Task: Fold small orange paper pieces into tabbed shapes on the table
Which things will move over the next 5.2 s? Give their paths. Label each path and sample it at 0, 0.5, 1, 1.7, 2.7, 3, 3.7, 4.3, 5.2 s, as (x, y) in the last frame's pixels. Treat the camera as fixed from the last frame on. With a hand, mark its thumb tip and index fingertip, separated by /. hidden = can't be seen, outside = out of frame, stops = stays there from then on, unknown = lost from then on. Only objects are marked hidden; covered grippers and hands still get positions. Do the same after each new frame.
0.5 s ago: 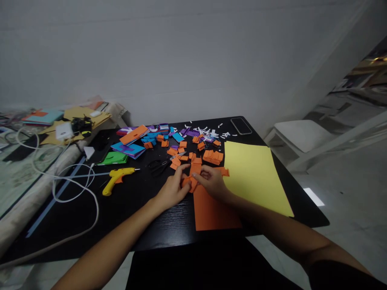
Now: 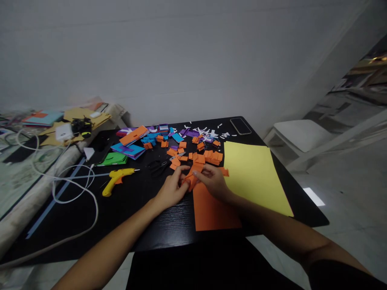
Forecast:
folded orange paper piece with tabs: (193, 176) (193, 178) (193, 180) (190, 178) (190, 178) (191, 181) (190, 179) (190, 182) (188, 185)
left hand: (191, 180)/(191, 170) (194, 177)/(188, 185) (191, 176)/(187, 172) (188, 175)/(188, 170) (189, 176)/(189, 175) (186, 173)/(188, 173) (186, 176)/(187, 178) (188, 178)/(188, 178) (190, 196)/(197, 175)
right hand: (193, 172)/(194, 172) (193, 172)/(197, 175) (191, 174)/(203, 172) (190, 177)/(193, 169) (191, 175)/(192, 174) (191, 174)/(193, 174) (194, 175)/(190, 168) (192, 176)/(190, 176) (189, 180)/(188, 177)

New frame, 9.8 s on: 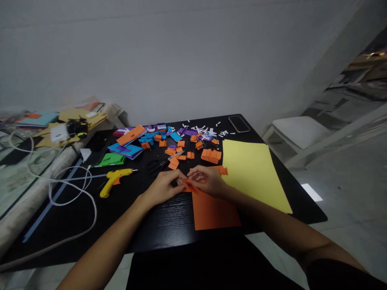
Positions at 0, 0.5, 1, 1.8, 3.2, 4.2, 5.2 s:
left hand: (184, 184)/(186, 183) (186, 186)/(188, 184) (184, 184)/(190, 179) (191, 180)/(187, 180) (186, 179)/(190, 174) (188, 189)/(187, 191) (184, 179)/(183, 189)
right hand: (187, 183)/(188, 177) (188, 185)/(188, 178) (189, 182)/(188, 177) (192, 176)/(190, 176) (189, 177)/(190, 172) (189, 182)/(190, 175) (193, 185)/(191, 183)

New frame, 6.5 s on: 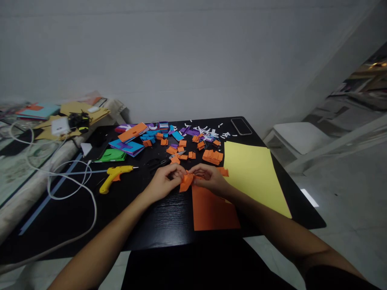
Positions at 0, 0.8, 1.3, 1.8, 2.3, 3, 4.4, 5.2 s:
folded orange paper piece with tabs: (188, 180) (191, 179) (190, 179) (191, 177) (191, 179) (188, 186) (188, 186) (189, 190)
left hand: (182, 177)/(185, 177) (184, 177)/(185, 179) (182, 179)/(183, 180) (185, 176)/(183, 178) (187, 177)/(185, 177) (186, 180)/(187, 176) (188, 179)/(188, 181) (188, 185)/(187, 182)
right hand: (190, 182)/(189, 174) (187, 189)/(186, 172) (188, 186)/(186, 175) (188, 188)/(187, 174) (188, 190)/(188, 173) (190, 187)/(185, 178) (188, 184)/(191, 180) (189, 190)/(186, 186)

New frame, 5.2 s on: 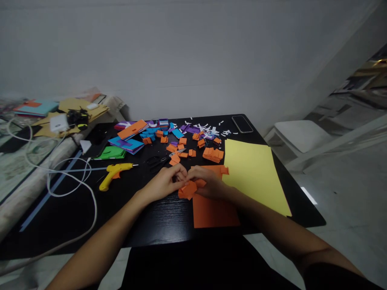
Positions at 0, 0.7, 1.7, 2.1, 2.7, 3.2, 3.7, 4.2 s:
right hand: (189, 188)/(186, 184) (187, 189)/(189, 185) (189, 185)/(189, 180) (189, 182)/(190, 177) (189, 183)/(188, 177) (190, 183)/(187, 176) (190, 185)/(186, 180) (187, 186)/(185, 181)

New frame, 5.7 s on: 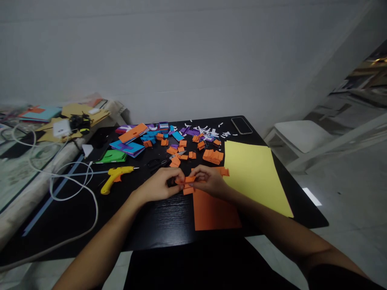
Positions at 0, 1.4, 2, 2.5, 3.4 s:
folded orange paper piece with tabs: (187, 184) (187, 177) (188, 176) (188, 177) (185, 174)
left hand: (181, 186)/(183, 185) (189, 181)/(188, 173) (190, 181)/(186, 173) (190, 181)/(188, 171) (187, 178)/(186, 167)
right hand: (189, 186)/(192, 178) (189, 181)/(192, 174) (189, 180)/(192, 174) (189, 183)/(187, 173) (191, 175)/(192, 171)

